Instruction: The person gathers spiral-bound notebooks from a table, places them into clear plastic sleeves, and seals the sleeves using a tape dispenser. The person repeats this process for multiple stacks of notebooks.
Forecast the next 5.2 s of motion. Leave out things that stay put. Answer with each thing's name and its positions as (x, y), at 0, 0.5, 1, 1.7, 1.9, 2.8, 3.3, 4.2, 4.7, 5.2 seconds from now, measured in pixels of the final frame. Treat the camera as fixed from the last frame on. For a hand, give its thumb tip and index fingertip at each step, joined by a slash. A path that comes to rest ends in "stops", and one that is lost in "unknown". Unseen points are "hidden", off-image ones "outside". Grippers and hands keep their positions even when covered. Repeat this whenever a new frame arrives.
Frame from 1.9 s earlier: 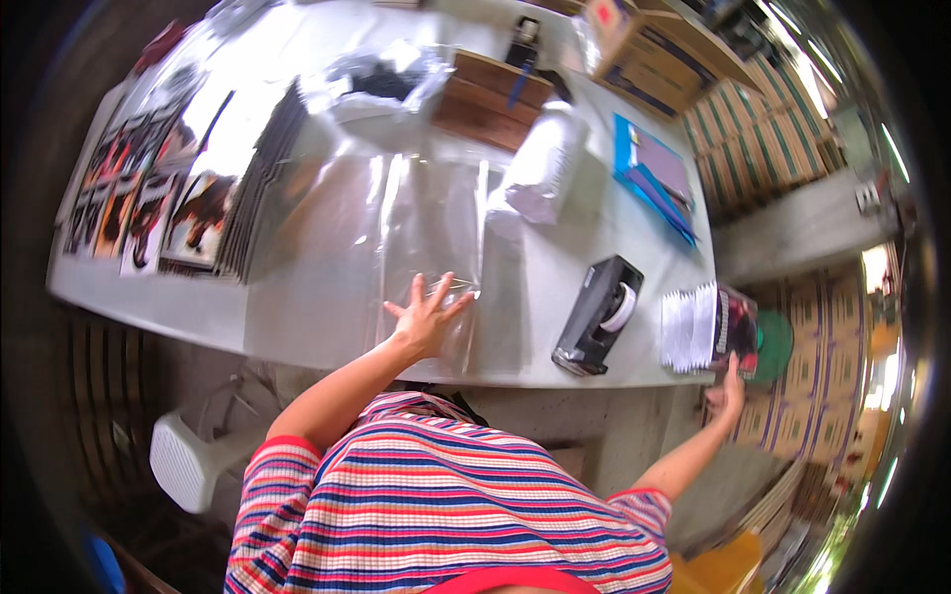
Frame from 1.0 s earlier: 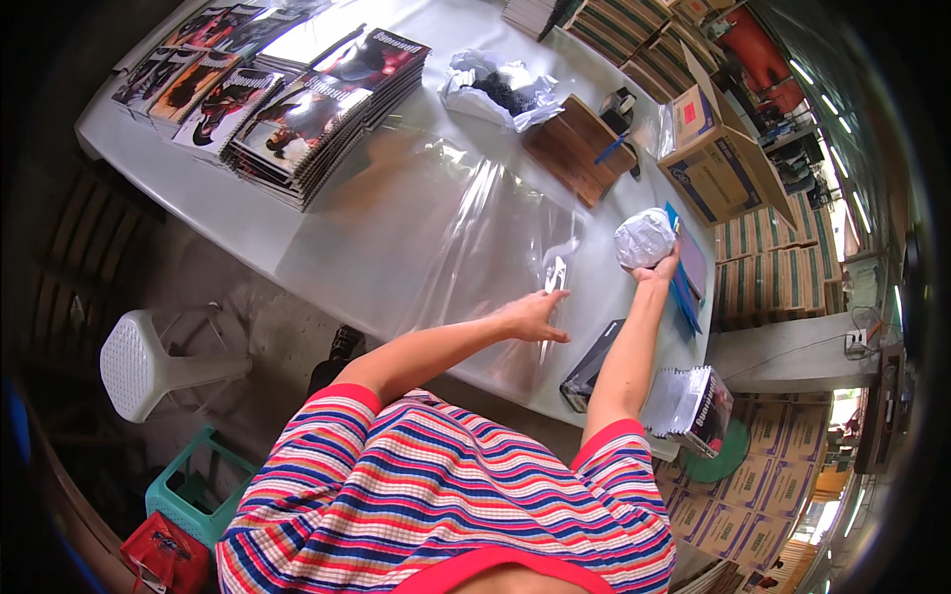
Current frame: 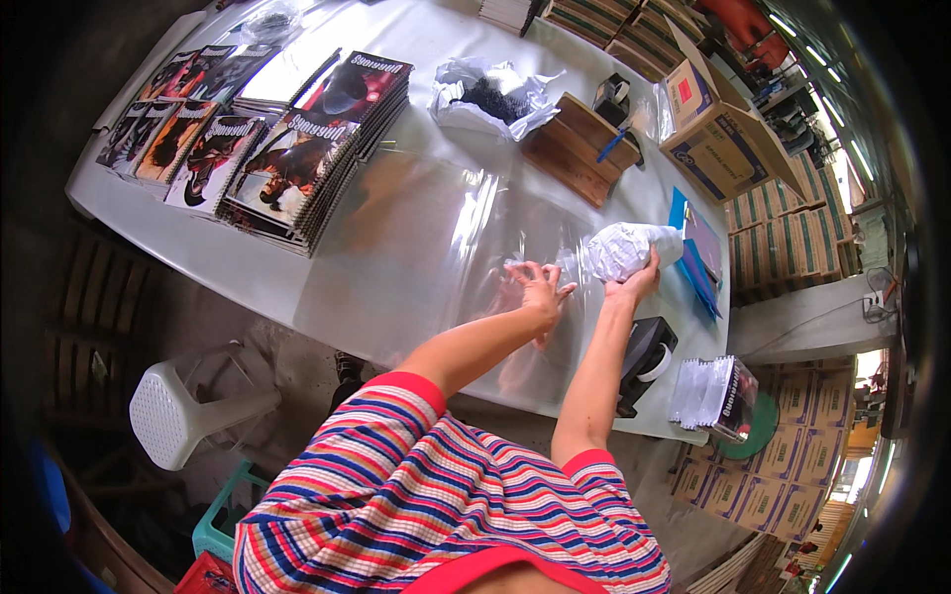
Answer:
white wrapped package: (630, 249) (590, 228) (533, 197) stops
stack of assorted spiral notebooks: (290, 168) (290, 168) (267, 168) (152, 265) (135, 284) (119, 270) (128, 278) (117, 223) (124, 213) (131, 206)
blue and orange warrior notebook: hidden (169, 79) (169, 79) (169, 79) (169, 79) (169, 79) (169, 79) (169, 79) (167, 79) (145, 93)
left hand: (537, 344)/(571, 281) (367, 407)/(425, 373) (158, 221)/(180, 217) (127, 290)/(132, 278) (109, 318)/(119, 299) (100, 295)/(118, 258) (115, 311)/(125, 283) unknown
right hand: (653, 245)/(647, 249) (595, 200)/(634, 217) (285, 181)/(279, 167) (205, 193)/(194, 166) (187, 220)/(173, 199) (124, 222)/(112, 228) (117, 227)/(104, 221) (116, 198)/(107, 210) (159, 99)/(165, 98) (155, 97)/(154, 96)

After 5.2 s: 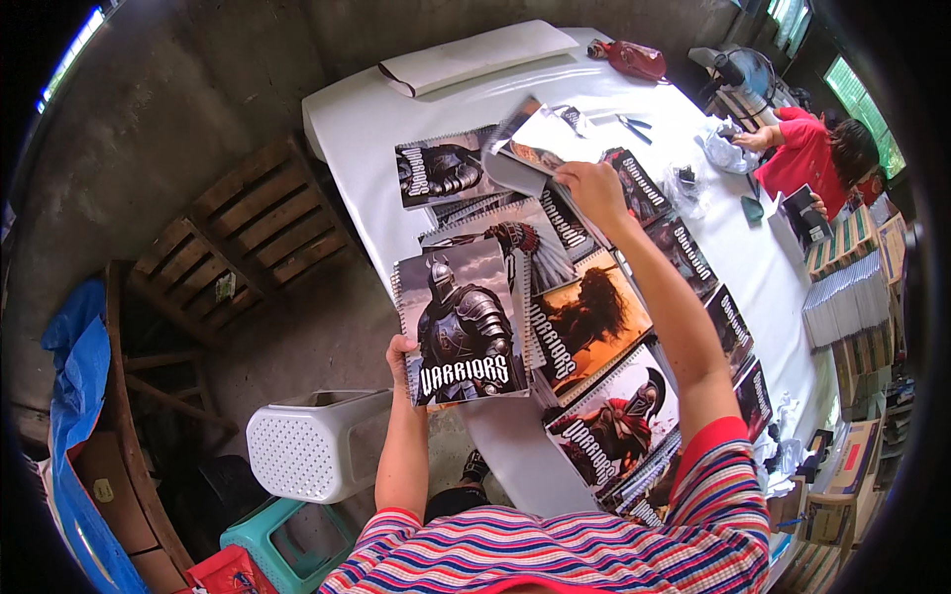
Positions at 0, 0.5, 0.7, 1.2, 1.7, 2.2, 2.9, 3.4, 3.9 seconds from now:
stack of assorted spiral notebooks: (461, 322) (479, 305) (483, 300) (472, 354) (515, 398) (521, 435) (560, 420) (569, 476) (564, 492)
blue and orange warrior notebook: (542, 141) (500, 139) (507, 142) stops
left hand: (412, 338)/(446, 306) (426, 319)/(460, 291) (419, 301)/(456, 282) (419, 374)/(442, 313) (421, 359)/(476, 328) (455, 436)/(507, 392) (490, 428)/(532, 371) (498, 420)/(548, 381) (518, 457)/(563, 432)
right hand: (561, 174)/(557, 168) (559, 198)/(561, 174) (602, 175)/(594, 160) (590, 219)/(614, 197) (612, 313)/(602, 305) (648, 274)/(651, 276) (704, 356)/(719, 337) (717, 431)/(727, 427) (742, 422)/(755, 431)

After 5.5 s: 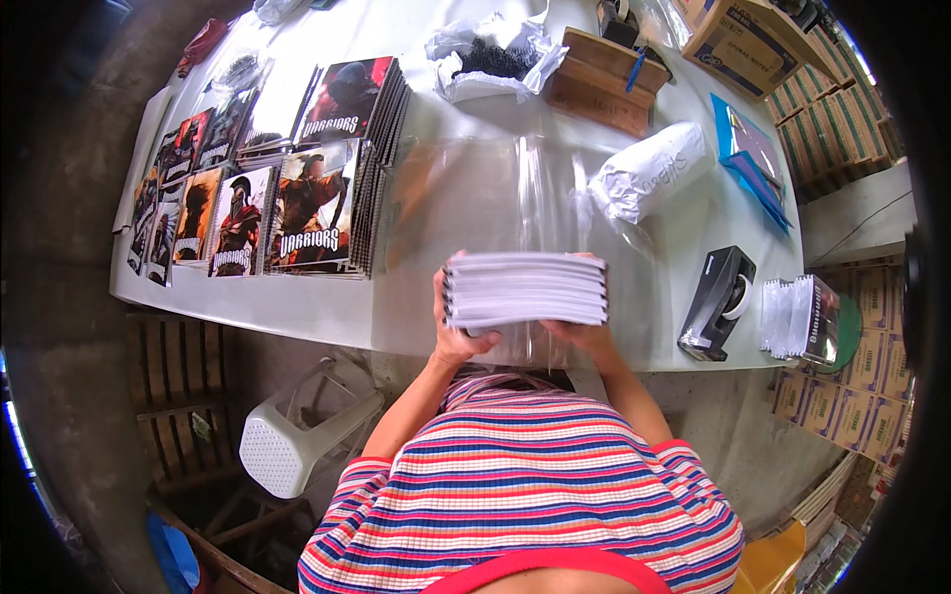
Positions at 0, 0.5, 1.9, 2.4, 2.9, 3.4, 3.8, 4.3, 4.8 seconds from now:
stack of assorted spiral notebooks: (526, 291) (529, 298) (521, 235) stops
clear plastic wrapping sheet: (505, 223) (505, 223) (498, 260) (500, 259) (502, 255) (515, 254) (509, 250) (524, 244) (523, 255)
left hand: (506, 339)/(458, 258) (514, 315)/(471, 269) (404, 239)/(394, 236) (410, 225)/(401, 224) (434, 259)/(444, 188) (550, 284)/(522, 201) (486, 175)/(454, 116) (505, 238)/(520, 208) (498, 272)/(515, 220)
right hand: (537, 333)/(581, 253) (529, 323)/(547, 282) (530, 232)/(534, 241) (528, 231)/(535, 237) (533, 227)/(539, 234) (526, 233)/(592, 209) (530, 246)/(588, 204) (533, 252)/(593, 210) (605, 269)/(633, 272)

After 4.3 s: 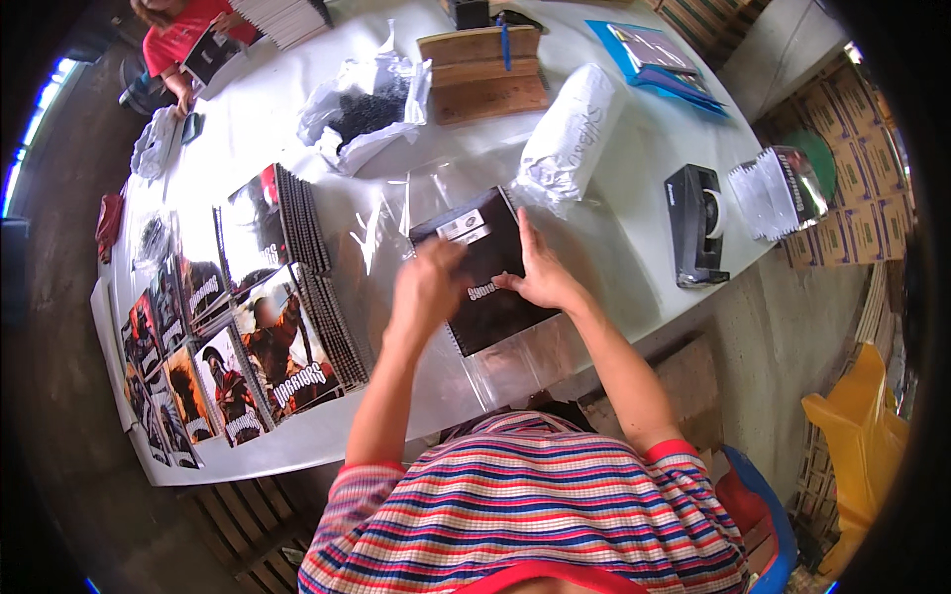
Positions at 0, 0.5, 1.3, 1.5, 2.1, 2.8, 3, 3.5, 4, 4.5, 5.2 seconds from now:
clear plastic wrapping sheet: (483, 282) (489, 281) (496, 272) (494, 274) (506, 270) (488, 285) (486, 283) (483, 281) (480, 289) (484, 281) (475, 289)
left hand: (462, 285)/(459, 248) (475, 317)/(462, 261) (484, 318)/(467, 260) (481, 317)/(467, 258) (484, 313)/(470, 256) (482, 303)/(502, 228) (498, 298)/(512, 243) (487, 307)/(486, 245) (503, 314)/(449, 248) (513, 308)/(465, 237) (465, 303)/(441, 248)
right hand: (495, 280)/(528, 207) (570, 252)/(597, 236) (589, 236)/(602, 214) (573, 229)/(589, 214) (599, 211)/(609, 204) (511, 276)/(503, 211) (494, 296)/(510, 240) (561, 229)/(532, 171) (478, 275)/(471, 259) (483, 283)/(443, 260) (678, 284)/(696, 268)

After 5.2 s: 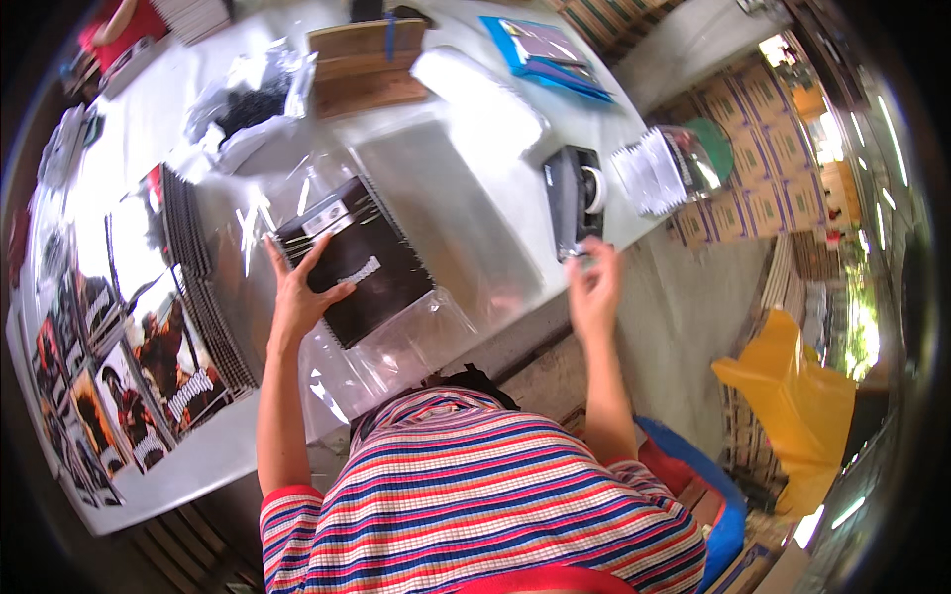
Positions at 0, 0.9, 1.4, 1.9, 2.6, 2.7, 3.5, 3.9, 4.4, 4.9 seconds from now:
stack of assorted spiral notebooks: (354, 263) (363, 256) (365, 254) (374, 276) (380, 287) (378, 293) (370, 281) (365, 284) (367, 278) (369, 275)
clear plastic wrapping sheet: (360, 275) (368, 269) (369, 264) (368, 283) (388, 305) (387, 310) (373, 301) (367, 295) (372, 294) (375, 292)
left hand: (350, 289)/(326, 232) (360, 284)/(332, 224) (353, 256)/(281, 250) (386, 320)/(301, 277) (343, 346)/(316, 326) (339, 345)/(296, 333) (358, 365)/(370, 296) (327, 214)/(341, 190) (376, 359)/(365, 283) (356, 400)/(370, 294)
right hand: (567, 263)/(585, 248) (415, 249)/(398, 201) (377, 235)/(396, 192) (404, 312)/(414, 209) (441, 313)/(463, 238) (437, 310)/(465, 230) (417, 313)/(375, 290) (411, 304)/(374, 291) (428, 339)/(386, 295) (602, 232)/(595, 235)

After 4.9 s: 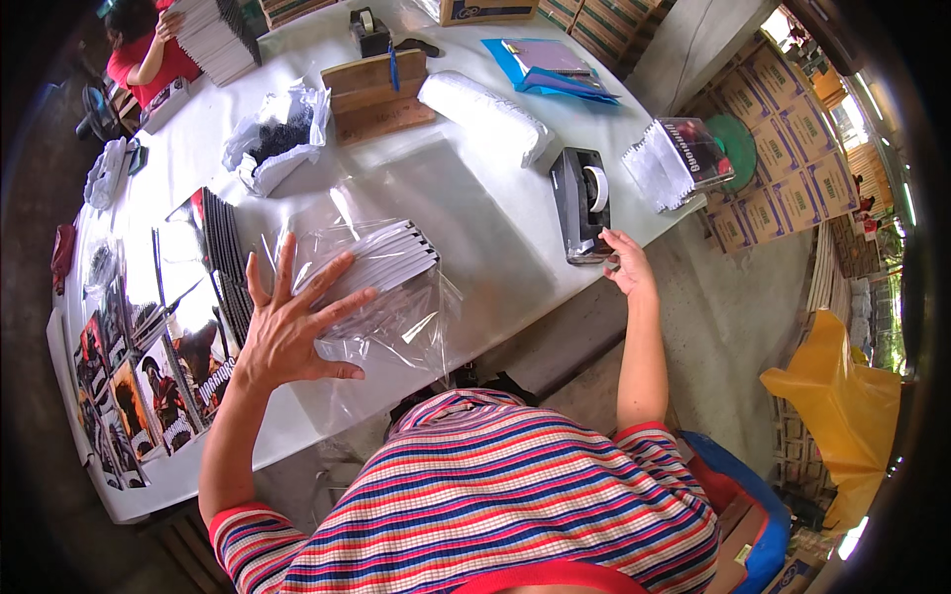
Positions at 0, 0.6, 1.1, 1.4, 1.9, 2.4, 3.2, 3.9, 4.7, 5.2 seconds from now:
left hand: (360, 390)/(368, 291) (357, 379)/(380, 294) (364, 328)/(388, 297) (359, 297)/(339, 268) (344, 273)/(339, 267) (305, 195)/(312, 178) (361, 312)/(366, 277) (366, 312)/(375, 309) (370, 329)/(367, 297) (416, 282)/(398, 194)
right hand: (608, 228)/(603, 233) (557, 222)/(548, 202) (440, 266)/(388, 205) (409, 285)/(398, 269) (392, 271)/(377, 224) (385, 266)/(371, 230) (433, 307)/(425, 309) (628, 254)/(615, 244) (377, 306)/(384, 338) (364, 381)/(354, 374)

